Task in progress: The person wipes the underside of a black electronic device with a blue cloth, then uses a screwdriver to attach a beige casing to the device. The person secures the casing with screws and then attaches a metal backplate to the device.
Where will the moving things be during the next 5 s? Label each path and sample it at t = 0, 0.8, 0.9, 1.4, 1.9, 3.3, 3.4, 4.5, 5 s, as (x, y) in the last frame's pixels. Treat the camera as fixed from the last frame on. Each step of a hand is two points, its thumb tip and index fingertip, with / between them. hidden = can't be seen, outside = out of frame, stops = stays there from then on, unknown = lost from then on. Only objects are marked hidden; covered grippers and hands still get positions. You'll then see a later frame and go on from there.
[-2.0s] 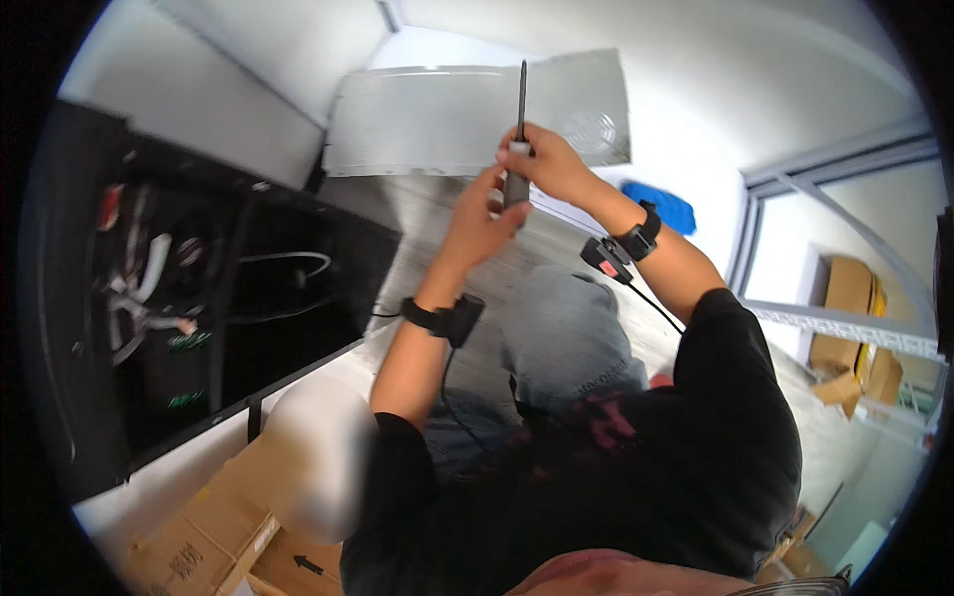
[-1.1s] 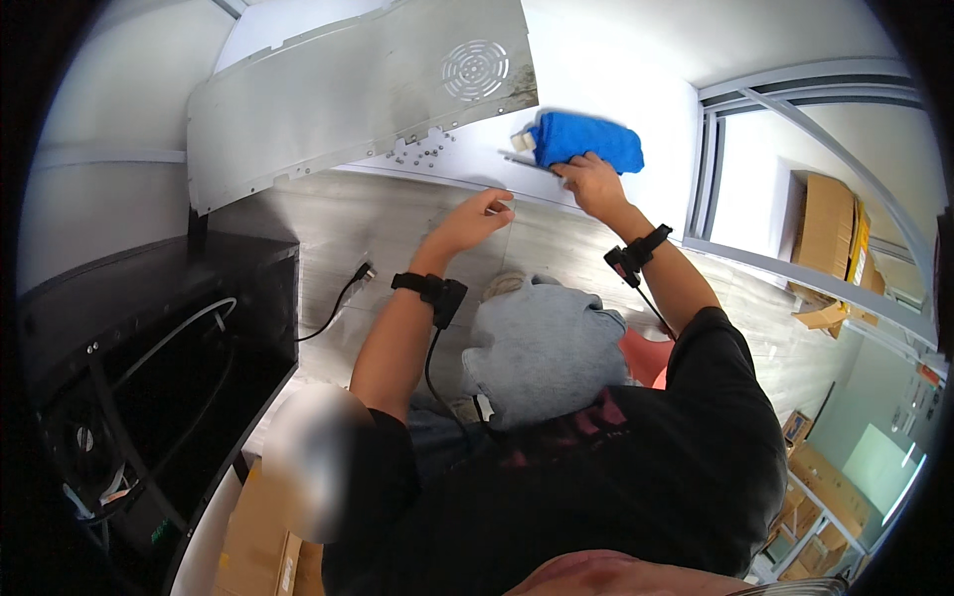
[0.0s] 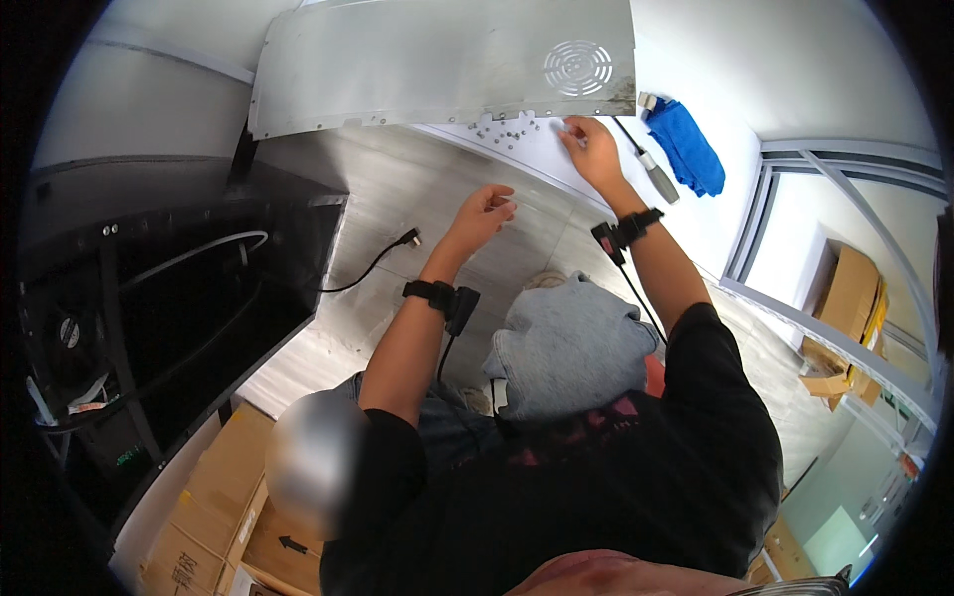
vented metal backplate: (444, 63) (444, 63) (444, 63) (444, 63) (444, 63) (432, 46) (432, 40) outside (471, 18)
left hand: (510, 204)/(513, 193) (492, 214)/(493, 203) (491, 215)/(492, 204) (489, 218)/(491, 206) (480, 221)/(482, 211) (439, 186)/(441, 178) (427, 181)/(429, 175) (476, 148)/(505, 148) (556, 177)/(581, 188)
right hand: (562, 136)/(568, 124) (529, 124)/(539, 119) (528, 122)/(538, 119) (532, 120)/(540, 112) (534, 102)/(534, 91) (594, 48)/(590, 49) (595, 23)/(590, 27) unknown

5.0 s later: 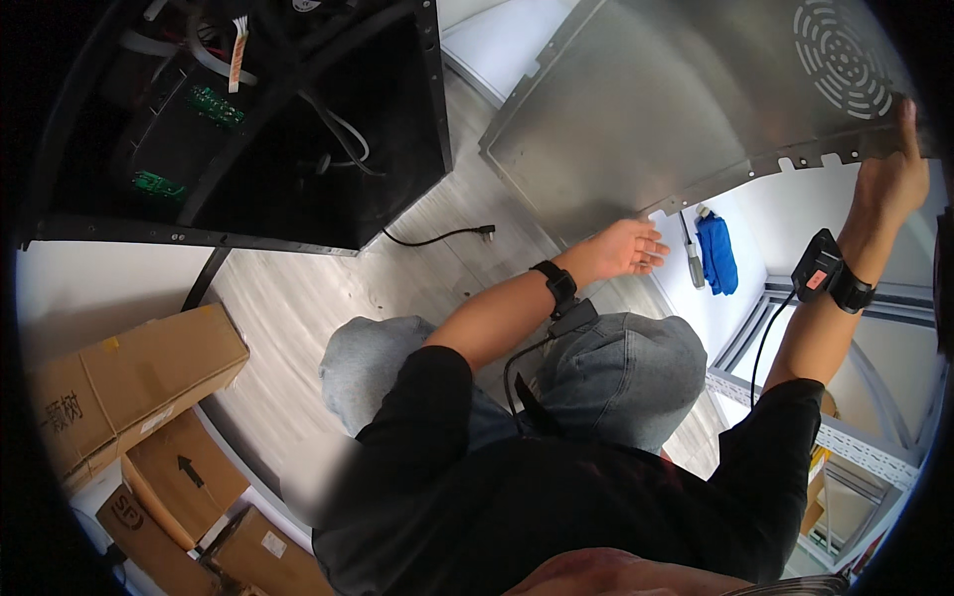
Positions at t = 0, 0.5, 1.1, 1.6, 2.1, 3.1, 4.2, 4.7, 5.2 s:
vented metal backplate: (686, 101) (633, 96) (600, 87) (603, 95) (599, 83) (471, 88) (363, 139) (349, 141) (353, 153)
black power cord: (328, 127) (328, 127) (373, 179) (394, 283) (454, 279) hidden (379, 218) stops
left hand: (653, 222)/(661, 240) (452, 224)/(453, 234) (383, 169)/(387, 175) (417, 303)/(422, 319) (471, 295)/(480, 304) outside (192, 263)/(192, 242) (163, 226)/(157, 227) (163, 217)/(192, 260)

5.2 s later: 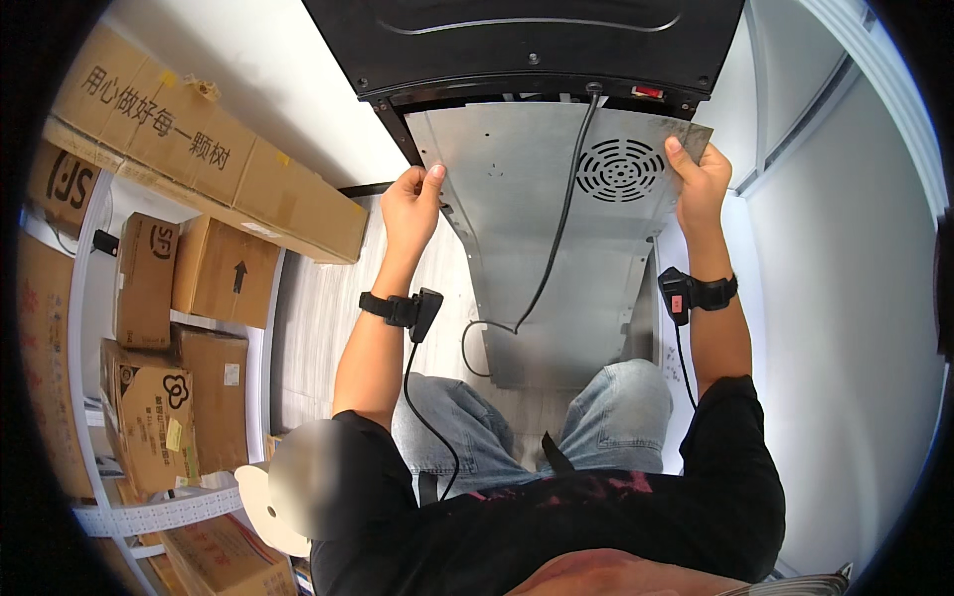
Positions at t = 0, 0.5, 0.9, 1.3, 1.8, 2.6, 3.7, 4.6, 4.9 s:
vented metal backplate: (549, 223) (531, 226) (518, 217) (522, 228) (531, 222) (535, 216) (548, 213) (545, 221) (554, 216)
left hand: (441, 164)/(430, 195) (456, 168)/(437, 197) (443, 166)/(425, 195) (431, 161)/(417, 193) (428, 156)/(426, 175) (422, 155)/(425, 169) (418, 156)/(403, 161) (437, 153)/(403, 140) (437, 153)/(499, 146)
right hand: (668, 136)/(665, 138) (689, 136)/(709, 155) (681, 132)/(714, 147) (670, 127)/(708, 152) (697, 148)/(715, 165) (659, 252)/(653, 254) (679, 142)/(697, 132) (691, 146)/(705, 140) (688, 146)/(702, 138)

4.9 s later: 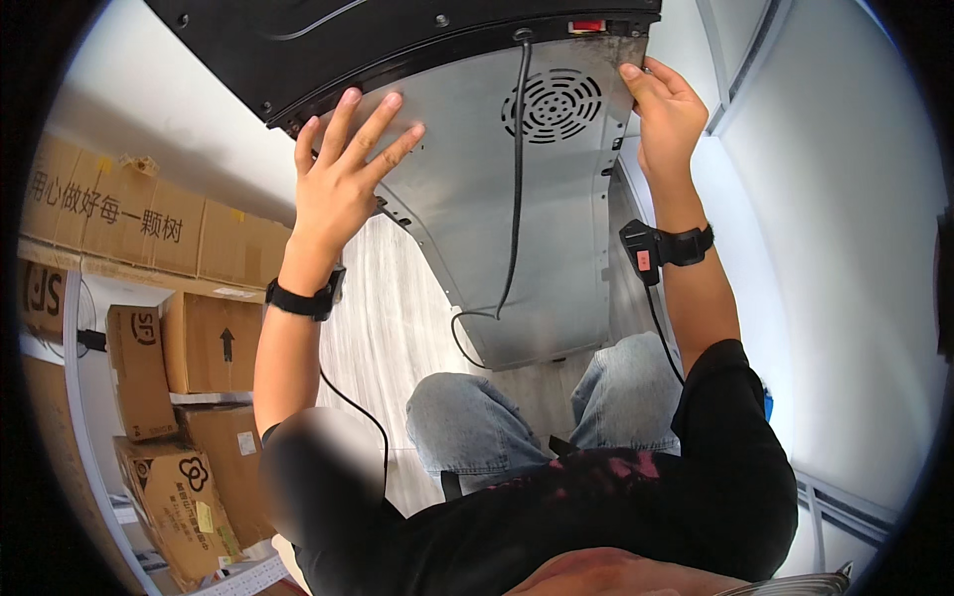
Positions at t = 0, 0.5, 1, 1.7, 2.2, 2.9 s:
vented metal backplate: (499, 186) (509, 187) (517, 185) stops
left hand: (358, 157)/(418, 129) (468, 186)/(418, 100) (482, 142)/(508, 100) (478, 138)/(522, 106) (469, 134)/(515, 107) (470, 133)/(515, 106)
right hand: (624, 68)/(639, 59) (622, 65)/(635, 58) (618, 66)/(631, 62) (620, 80)/(632, 57) (613, 107)/(622, 79) (614, 91)/(619, 79)

